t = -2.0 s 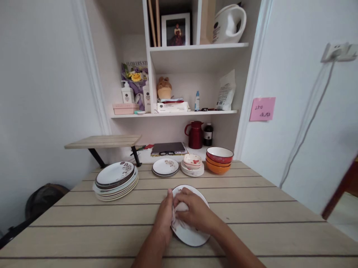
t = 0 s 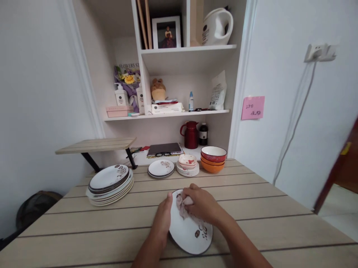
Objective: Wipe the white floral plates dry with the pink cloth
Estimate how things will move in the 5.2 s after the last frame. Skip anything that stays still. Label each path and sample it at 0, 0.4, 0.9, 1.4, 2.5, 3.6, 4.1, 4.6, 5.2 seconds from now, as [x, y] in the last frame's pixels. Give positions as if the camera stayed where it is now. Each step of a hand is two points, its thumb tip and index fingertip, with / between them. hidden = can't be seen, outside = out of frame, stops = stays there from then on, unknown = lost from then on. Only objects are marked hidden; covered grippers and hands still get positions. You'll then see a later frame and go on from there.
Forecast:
white floral plate: [190, 221] [187, 220] [189, 221] [189, 219] [179, 208] hidden [186, 216] [185, 216] [187, 220]
pink cloth: [184, 205] [174, 207] [176, 214] [191, 216] [172, 208] [196, 212] [176, 203] [173, 217] [191, 230]
left hand: [173, 192]/[181, 197] [170, 190]/[180, 196] [171, 192]/[180, 196] [173, 193]/[181, 196] [168, 193]/[173, 191] unknown
right hand: [190, 209]/[183, 202] [178, 208]/[172, 202] [181, 217]/[174, 210] [196, 217]/[188, 209] [178, 206]/[173, 202] [200, 214]/[192, 206] [180, 203]/[175, 198] [176, 217]/[169, 211] [192, 232]/[184, 225]

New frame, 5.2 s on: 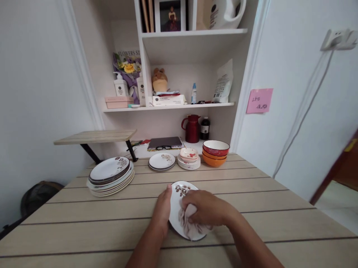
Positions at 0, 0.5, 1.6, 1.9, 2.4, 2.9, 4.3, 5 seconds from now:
pink cloth: [192, 221] [191, 191] [185, 204] [181, 201] [179, 195] [190, 194] [194, 195] [198, 210]
right hand: [193, 223]/[185, 216] [192, 190]/[187, 185] [185, 205]/[180, 198] [183, 201]/[178, 195] [181, 196]/[176, 191] [191, 194]/[187, 189] [193, 194]/[190, 189] [199, 211]/[192, 203]

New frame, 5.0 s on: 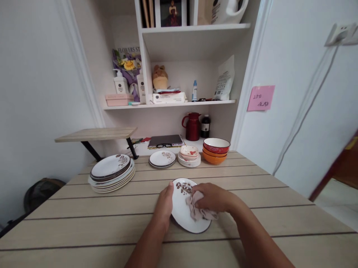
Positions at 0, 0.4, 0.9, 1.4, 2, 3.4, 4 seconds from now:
pink cloth: [197, 206] [183, 186] [198, 207] [175, 186] [195, 209] [198, 191] [180, 185]
right hand: [199, 207]/[191, 200] [184, 188]/[181, 183] [200, 208]/[191, 201] [177, 192]/[171, 185] [198, 209]/[189, 201] [203, 192]/[197, 187] [182, 187]/[180, 181]

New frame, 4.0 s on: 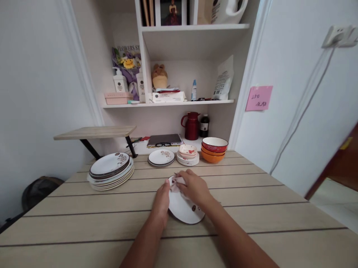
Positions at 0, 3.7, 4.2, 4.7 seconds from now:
pink cloth: [178, 183] [179, 187] [171, 195] [178, 195]
right hand: [180, 185]/[178, 179] [177, 177]/[177, 175] [169, 188]/[168, 177] [183, 212]/[171, 181]

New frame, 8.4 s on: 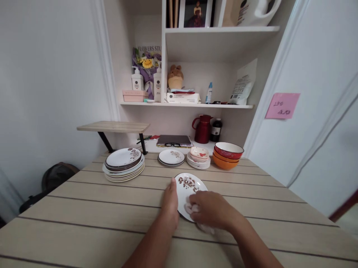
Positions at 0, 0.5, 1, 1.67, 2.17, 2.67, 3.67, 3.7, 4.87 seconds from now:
pink cloth: [198, 215] [193, 184] [181, 190] [183, 198] [199, 199] [185, 188] [199, 202] [199, 204] [184, 190]
right hand: [195, 213]/[192, 209] [192, 189]/[190, 182] [180, 196]/[175, 185] [182, 204]/[178, 194] [194, 195]/[193, 189] [183, 193]/[181, 184] [194, 200]/[194, 194] [194, 203]/[194, 198] [181, 193]/[180, 186]

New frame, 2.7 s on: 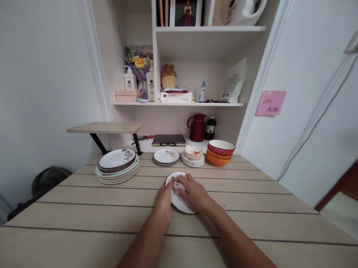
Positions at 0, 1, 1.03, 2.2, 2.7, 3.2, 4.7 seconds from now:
white floral plate: [182, 193] [185, 195] [185, 196] [181, 191] [185, 195] [189, 197] [183, 191]
pink cloth: [179, 187] [193, 200] [193, 202] [178, 188] [184, 203] [188, 184] [175, 180]
left hand: [173, 181]/[177, 179] [177, 183]/[179, 181] [177, 183]/[179, 181] [175, 182]/[176, 178] [177, 183]/[178, 181] [175, 179]/[180, 180] [167, 174]/[173, 174]
right hand: [177, 191]/[175, 183] [188, 198]/[188, 192] [188, 201]/[188, 196] [175, 192]/[174, 185] [182, 205]/[179, 198] [186, 185]/[186, 180] [190, 175]/[180, 180]

